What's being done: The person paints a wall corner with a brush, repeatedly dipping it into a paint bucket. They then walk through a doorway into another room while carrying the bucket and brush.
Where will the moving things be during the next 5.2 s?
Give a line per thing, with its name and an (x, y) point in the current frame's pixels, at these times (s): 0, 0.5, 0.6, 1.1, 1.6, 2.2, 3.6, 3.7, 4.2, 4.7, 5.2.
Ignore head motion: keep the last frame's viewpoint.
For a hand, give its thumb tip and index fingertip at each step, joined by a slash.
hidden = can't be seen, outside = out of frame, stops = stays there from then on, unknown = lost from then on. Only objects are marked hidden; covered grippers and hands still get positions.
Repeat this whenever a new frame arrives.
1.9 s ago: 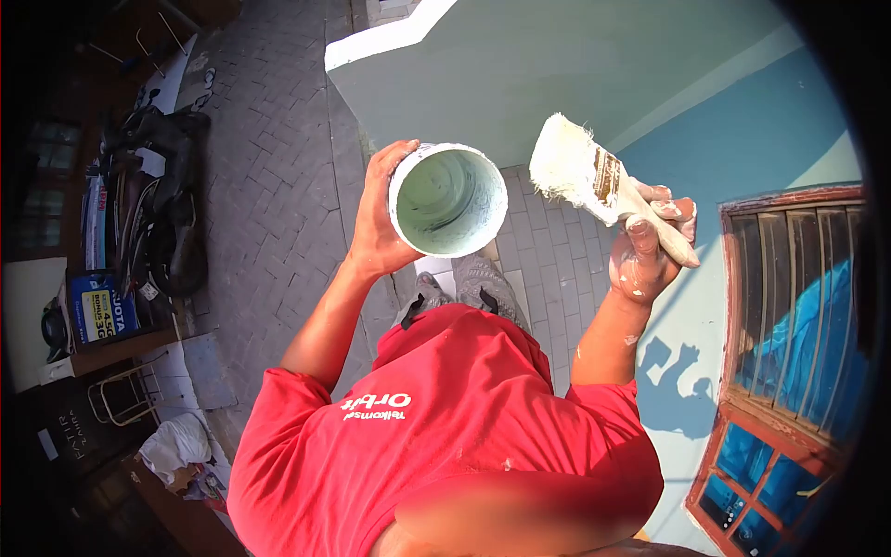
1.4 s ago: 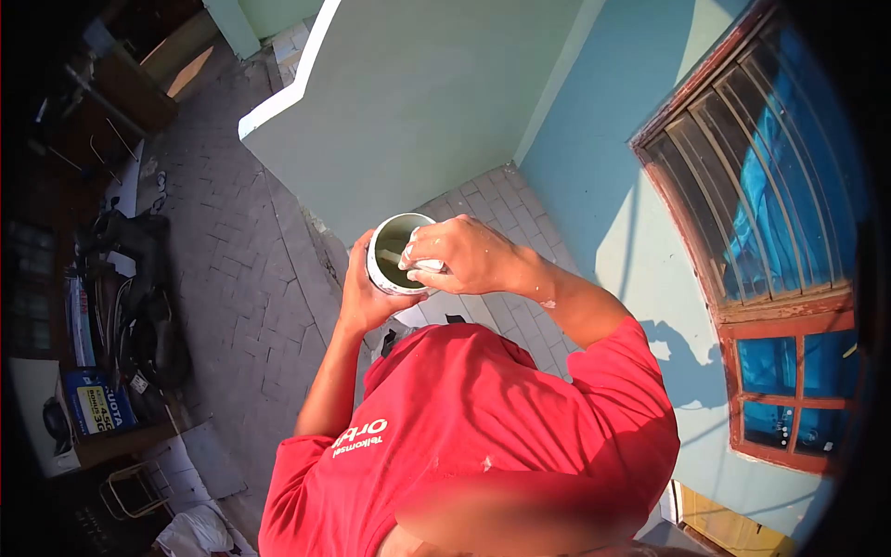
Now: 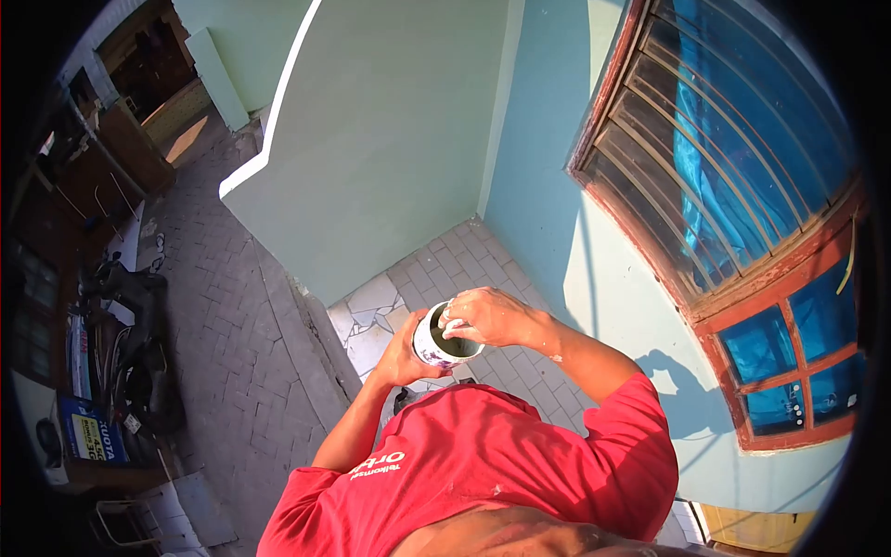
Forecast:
small white paint bucket: (445, 337) (390, 325) (381, 324) (349, 299) (351, 257) (361, 197) (350, 193) (349, 193) (345, 193) (341, 197) (340, 200)
paint brush: (452, 324) (394, 312) (381, 310) (333, 289) (344, 246) (357, 177) (344, 181) (347, 187) (338, 187) stops
left hand: (448, 375)/(434, 311) (387, 361)/(379, 304) (376, 357)/(370, 301) (347, 331)/(341, 279) (349, 283)/(346, 237) (351, 219)/(362, 180) unknown
right hand: (447, 338)/(448, 323) (387, 329)/(388, 314) (375, 324)/(376, 310) (324, 301)/(332, 293) (338, 251)/(346, 244) (351, 183)/(354, 178) (335, 181)/(347, 182) (337, 189)/(350, 187) (330, 187)/(340, 187) stops

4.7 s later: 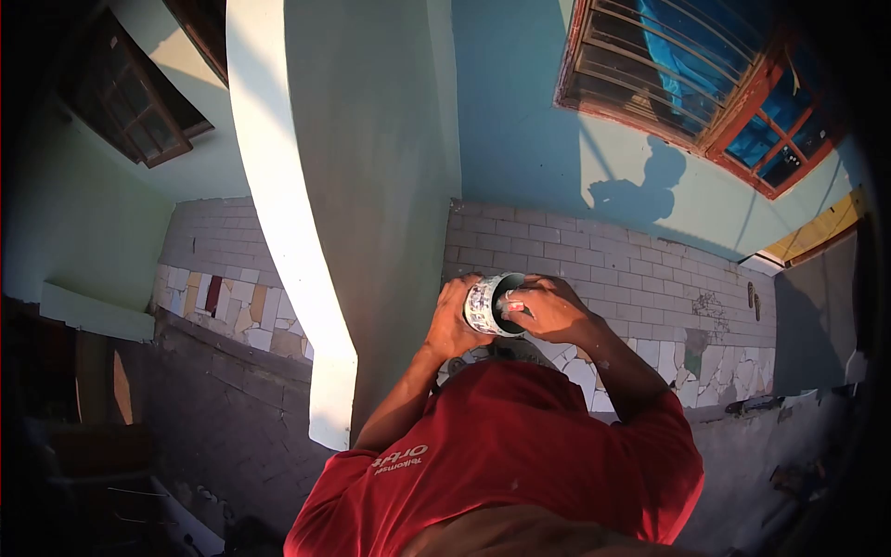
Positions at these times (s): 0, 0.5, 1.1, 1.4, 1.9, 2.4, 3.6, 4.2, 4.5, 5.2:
small white paint bucket: (494, 305) (499, 308) (474, 295) (444, 341) (425, 372) (428, 383) (435, 403) (468, 400) (463, 384) (513, 421)
paint brush: (511, 305) (516, 307) (519, 162) (443, 42) (372, 208) (345, 148) (416, 71) (455, 261) (505, 360) (521, 410)
left hand: (493, 333)/(481, 280) (497, 336)/(482, 283) (496, 322)/(443, 293) (478, 358)/(415, 346) (464, 382)/(396, 382) (472, 388)/(404, 389) (482, 398)/(418, 406) (502, 398)/(439, 415) (496, 390)/(431, 401) (534, 427)/(489, 423)
right hand: (511, 312)/(507, 301) (515, 315)/(513, 303) (557, 161)/(552, 153) (458, 55)/(468, 54) (386, 213)/(380, 201) (358, 161)/(364, 154) (416, 85)/(417, 81) (467, 264)/(462, 250) (519, 359)/(511, 340) (531, 422)/(521, 413)

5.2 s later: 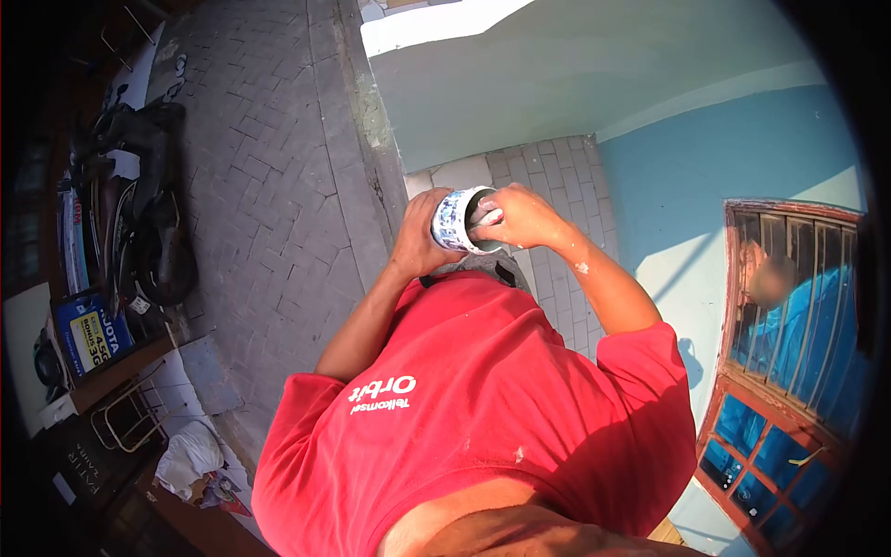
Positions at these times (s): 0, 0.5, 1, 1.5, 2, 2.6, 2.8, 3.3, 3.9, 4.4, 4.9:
small white paint bucket: (464, 220) (485, 283) (466, 308) (408, 280) (331, 243) (318, 218) (314, 204) (325, 164) (334, 131) (265, 183) (231, 148)
paint brush: (487, 217) (507, 285) (489, 317) (427, 286) (386, 246) (479, 93) (457, 108) (416, 107) (532, 79) (508, 220) (431, 224)
left hand: (463, 249)/(453, 193) (477, 308)/(476, 257) (456, 334)/(456, 287) (398, 300)/(401, 256) (329, 271)/(309, 223) (320, 249)/(300, 198) (320, 236)/(299, 187) (337, 199)/(312, 149) (351, 158)/(295, 97) (278, 202)/(252, 188) (241, 159)/(225, 154)
right hand: (479, 233)/(481, 221) (497, 296)/(502, 287) (479, 328)/(481, 314) (414, 295)/(422, 279) (425, 250)/(410, 249) (489, 125)/(481, 118) (468, 122)/(469, 123) (410, 122)/(421, 117) (529, 94)/(535, 94) (512, 215)/(515, 223) (427, 216)/(434, 228)

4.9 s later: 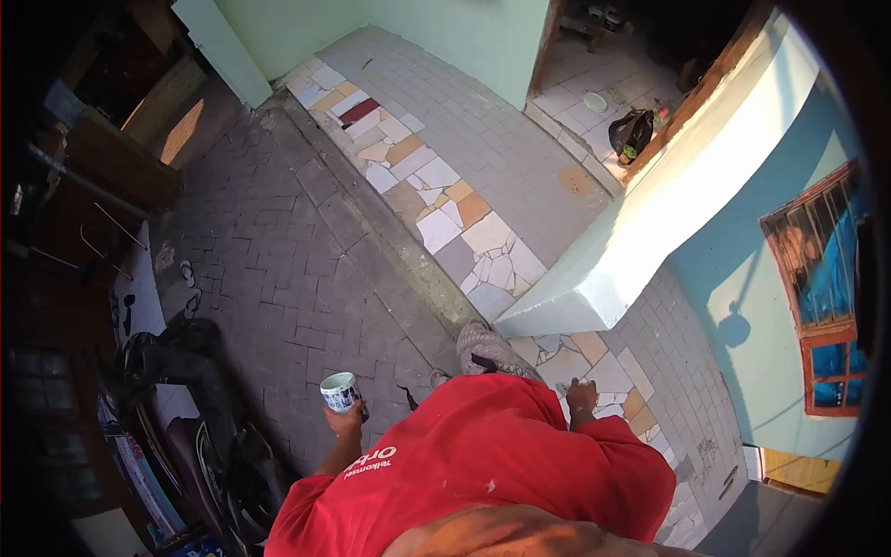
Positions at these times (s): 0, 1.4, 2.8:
small white paint bucket: (340, 393) (437, 38) outside
paint brush: (576, 386) (502, 161) (660, 66)
left hand: (362, 403)/(333, 399) (439, 44)/(437, 38) (637, 6)/outside
right hand: (571, 382)/(578, 387) (516, 152)/(510, 169) (672, 72)/(664, 71)

